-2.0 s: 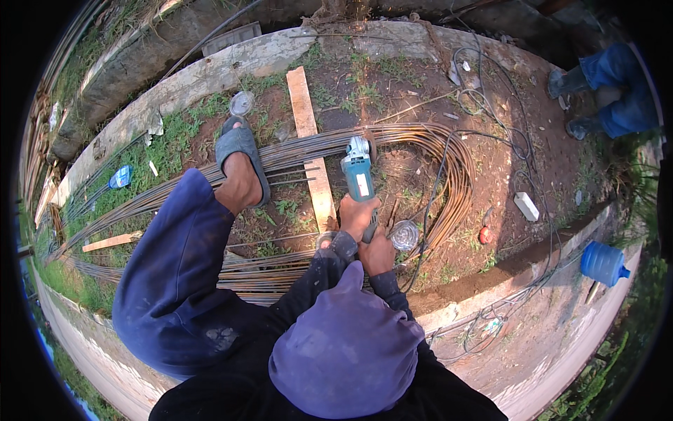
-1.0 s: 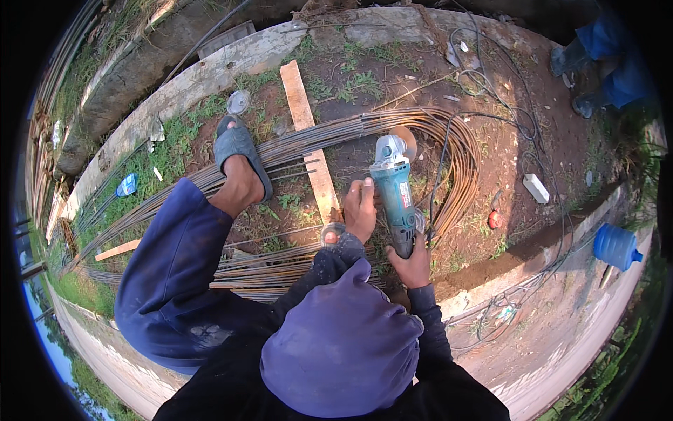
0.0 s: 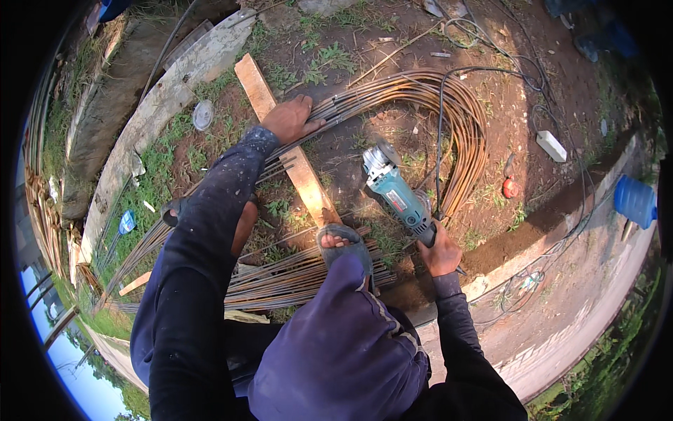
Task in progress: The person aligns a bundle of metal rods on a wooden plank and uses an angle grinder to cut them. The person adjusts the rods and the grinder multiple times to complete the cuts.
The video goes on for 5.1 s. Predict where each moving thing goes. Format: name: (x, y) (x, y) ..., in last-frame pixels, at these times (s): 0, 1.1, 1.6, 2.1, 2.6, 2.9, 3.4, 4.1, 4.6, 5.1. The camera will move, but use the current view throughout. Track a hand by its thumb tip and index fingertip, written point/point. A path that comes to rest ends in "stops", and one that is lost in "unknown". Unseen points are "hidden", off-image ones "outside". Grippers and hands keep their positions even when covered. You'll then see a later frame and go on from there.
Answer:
teal angle grinder: (393, 192) (385, 186) (398, 191) (416, 176) (414, 179) (385, 172) (392, 189) stops
bundle of bent metal rods: (292, 128) (294, 127) (290, 128) (286, 133) (281, 138) (273, 143) (273, 159) (287, 147) (282, 142) (289, 139)
left hand: (323, 123)/(305, 106) (315, 117)/(307, 111) (326, 127)/(314, 125) (323, 125)/(312, 122) (336, 152)/(326, 147) (344, 163)/(335, 157) (368, 159)/(365, 158) (338, 184)/(336, 185) (311, 184)/(309, 183) (297, 172)/(300, 153)
right hand: (419, 243)/(437, 219) (408, 236)/(426, 216) (408, 239)/(428, 222) (417, 227)/(439, 216) (406, 232)/(424, 222) (378, 189)/(389, 160) (344, 161)/(345, 135) (344, 172)/(335, 149) (320, 166)/(313, 153) (309, 221)/(306, 195)

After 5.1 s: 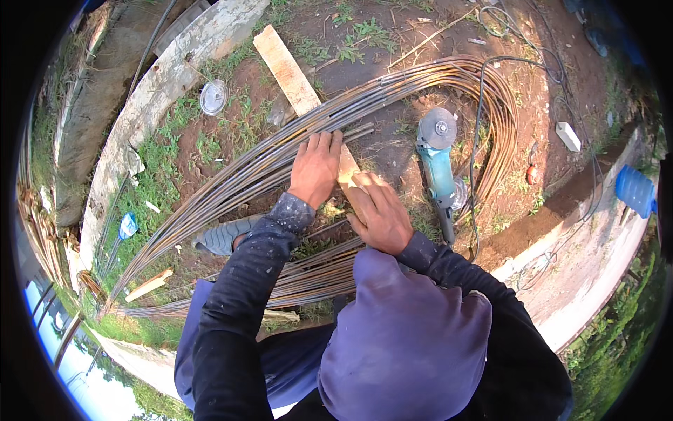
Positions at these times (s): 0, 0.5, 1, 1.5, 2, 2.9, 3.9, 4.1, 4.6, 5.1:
left hand: (334, 159)/(336, 138) (339, 132)/(329, 111) (339, 129)/(334, 112) (332, 128)/(329, 120) (333, 131)/(334, 113) (334, 137)/(335, 131) (334, 173)/(330, 160) (334, 172)/(334, 163) (292, 188)/(290, 183) (327, 121)/(324, 115)
right hand: (354, 214)/(353, 186) (387, 154)/(390, 141) (375, 122)/(377, 110) (377, 122)/(377, 111) (384, 128)/(381, 122) (395, 116)/(399, 102) (353, 158)/(373, 151) (355, 158)/(375, 151) (311, 176)/(323, 166) (312, 236)/(321, 225)

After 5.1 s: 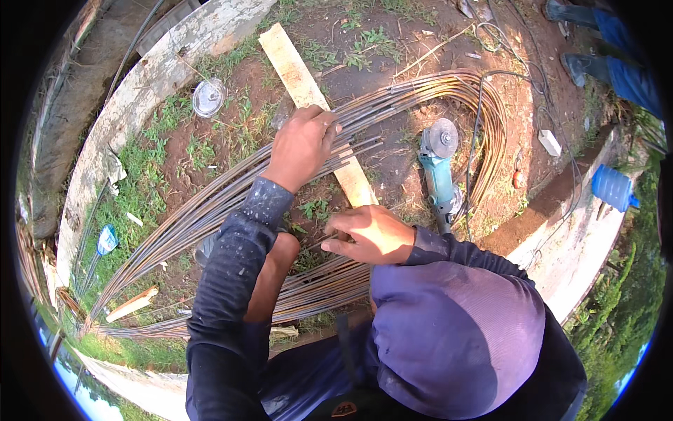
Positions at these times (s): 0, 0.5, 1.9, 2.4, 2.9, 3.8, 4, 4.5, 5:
left hand: (338, 128)/(333, 122) (371, 102)/(367, 97) (366, 110)/(370, 102) (361, 104)/(366, 97) (377, 103)/(372, 99) (327, 194)/(331, 183) (288, 201)/(291, 193) (284, 158)/(280, 136) (380, 117)/(363, 87)
right hand: (328, 247)/(333, 236) (343, 217)/(348, 213) (387, 123)/(394, 102) (376, 115)/(387, 98) (426, 105)/(428, 96) (358, 183)/(367, 173) (321, 192)/(324, 184) (332, 205)/(331, 176) (447, 182)/(465, 166)

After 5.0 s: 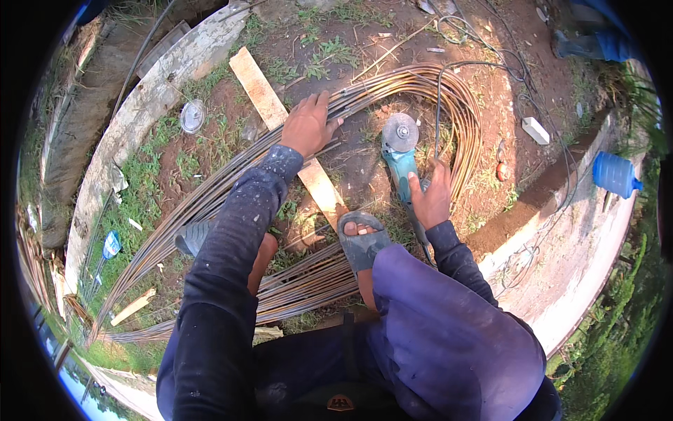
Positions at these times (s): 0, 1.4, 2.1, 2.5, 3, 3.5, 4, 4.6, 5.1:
teal angle grinder: (403, 168) (403, 168) (401, 165) (404, 176) (378, 173) (371, 165) (367, 159) stops
left hand: (340, 119)/(324, 93) (337, 107)/(325, 98) (332, 153)/(323, 148) (421, 187)/(415, 179) (400, 181)/(394, 177) (397, 180)/(391, 178) (394, 173)/(388, 174) stops
right hand: (415, 176)/(433, 158) (444, 110)/(459, 107) (393, 194)/(419, 171) (408, 218)/(415, 185) (401, 238)/(420, 217) (389, 230)/(410, 220) (387, 223)/(408, 216) stops

